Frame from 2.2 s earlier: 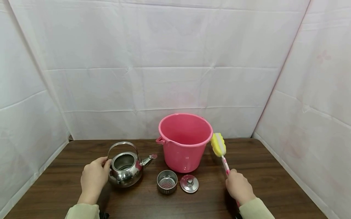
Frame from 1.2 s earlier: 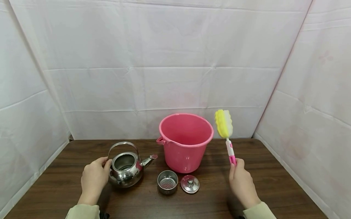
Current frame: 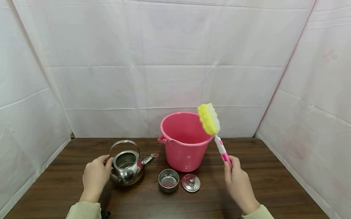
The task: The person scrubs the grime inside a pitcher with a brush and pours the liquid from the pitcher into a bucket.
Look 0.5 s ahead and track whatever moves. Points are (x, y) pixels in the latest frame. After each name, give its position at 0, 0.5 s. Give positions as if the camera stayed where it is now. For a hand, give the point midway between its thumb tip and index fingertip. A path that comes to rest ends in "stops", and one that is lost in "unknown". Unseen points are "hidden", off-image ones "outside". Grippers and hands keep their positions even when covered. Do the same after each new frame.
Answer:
yellow sponge brush with pink and white handle: (216, 136) (204, 138)
right hand: (226, 158) (216, 160)

